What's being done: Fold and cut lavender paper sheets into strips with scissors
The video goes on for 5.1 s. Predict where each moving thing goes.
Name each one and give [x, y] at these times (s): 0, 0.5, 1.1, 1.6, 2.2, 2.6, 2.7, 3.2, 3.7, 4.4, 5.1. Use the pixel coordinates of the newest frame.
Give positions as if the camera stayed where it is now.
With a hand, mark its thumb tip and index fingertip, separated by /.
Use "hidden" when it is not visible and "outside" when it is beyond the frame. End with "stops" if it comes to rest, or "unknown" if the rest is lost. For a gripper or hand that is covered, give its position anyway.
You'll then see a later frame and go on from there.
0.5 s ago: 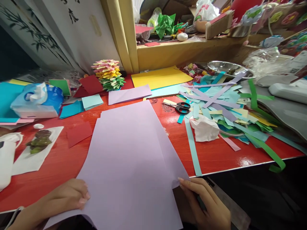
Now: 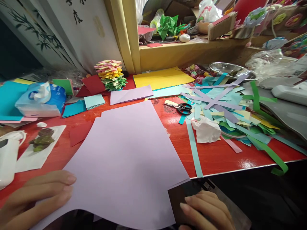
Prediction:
lavender paper sheet: [127, 165] [127, 157] [134, 144] [135, 144] [136, 143] [136, 142] [136, 143] [136, 143] [138, 143] [138, 146] [136, 140]

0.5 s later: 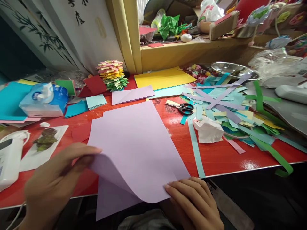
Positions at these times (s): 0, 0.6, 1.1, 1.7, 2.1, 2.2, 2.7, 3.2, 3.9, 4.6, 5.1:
lavender paper sheet: [129, 157] [136, 144] [137, 143] [138, 143] [138, 142] [138, 142] [138, 142] [140, 143] [140, 146] [139, 140] [137, 138]
left hand: [90, 152]/[96, 150] [144, 120]/[143, 123] [144, 120]/[145, 122] [145, 120]/[144, 121] [145, 119]/[144, 121] [145, 119]/[144, 121] [145, 119]/[145, 121] [145, 120]/[146, 119] [145, 122]/[147, 122] [159, 206]/[169, 170] [133, 172]/[144, 151]
right hand: [176, 195]/[165, 190] [179, 189]/[173, 177] [175, 196]/[167, 186] [170, 195]/[165, 180] [169, 194]/[165, 179] [168, 194]/[164, 179] [169, 193]/[164, 179] [171, 194]/[165, 180] [161, 199]/[161, 177] [164, 197]/[163, 178] [163, 197]/[162, 176]

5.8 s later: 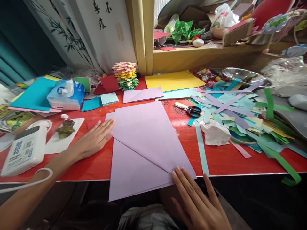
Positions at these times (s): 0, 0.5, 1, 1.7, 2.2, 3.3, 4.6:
lavender paper sheet: [144, 137] [143, 135] [142, 134] [139, 159] [137, 159] [138, 159] [141, 156]
black-handled scissors: [190, 110] [190, 110] [190, 110] [184, 109] [174, 108] [155, 108] [154, 110]
left hand: [112, 135]/[115, 122] [124, 152]/[132, 140] [122, 150]/[133, 148] [126, 139]/[124, 134] [138, 135]/[140, 129] [146, 131]/[149, 120] [65, 215]/[82, 202]
right hand: [177, 193]/[171, 175] [237, 160]/[221, 148] [193, 110]/[198, 114] [185, 113]/[188, 112] [170, 107]/[171, 114] [151, 113]/[153, 112] [150, 114]/[151, 114]

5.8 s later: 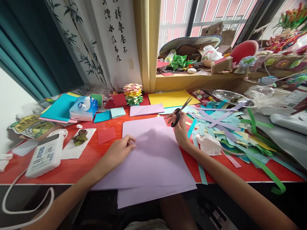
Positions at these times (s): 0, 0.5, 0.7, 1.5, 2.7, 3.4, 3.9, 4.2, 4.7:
lavender paper sheet: [146, 158] [135, 111] [131, 102] [121, 89] [127, 88] [125, 86] [124, 86] [130, 90] [130, 90]
black-handled scissors: [179, 113] [162, 124] [156, 134] [154, 138] [153, 137] stops
left hand: [134, 143]/[135, 142] [117, 111]/[118, 111] [108, 107]/[109, 107] [96, 106]/[100, 107] [100, 108]/[103, 109] [99, 108]/[102, 110] [99, 108]/[102, 110] [102, 109]/[106, 109] [103, 109]/[107, 110]
right hand: [175, 114]/[175, 115] [159, 129]/[163, 131] [154, 139]/[160, 141] [150, 144]/[159, 151] stops

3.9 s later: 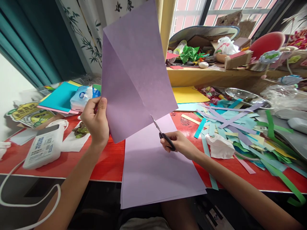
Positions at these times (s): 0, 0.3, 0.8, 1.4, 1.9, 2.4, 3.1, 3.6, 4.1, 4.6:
lavender paper sheet: [135, 75] [141, 80] [140, 80] [147, 86] [149, 90] [151, 93] [152, 96] [155, 102] [153, 104] [152, 104]
black-handled scissors: [162, 134] [163, 134] [163, 133] [165, 132] [165, 132] [166, 131] [167, 131] stops
left hand: [104, 99]/[108, 101] [108, 100]/[112, 101] [109, 101]/[113, 102] [115, 102]/[118, 103] [117, 103]/[119, 104] [122, 105]/[123, 106] [123, 105]/[124, 106] [128, 107]/[129, 107] [129, 108]/[129, 110] [128, 108]/[128, 109]
right hand: [160, 141]/[169, 149] [160, 141]/[169, 149] [160, 140]/[169, 149] [161, 139]/[169, 149] [162, 138]/[170, 148] [162, 138]/[171, 148] [163, 135]/[168, 147] stops

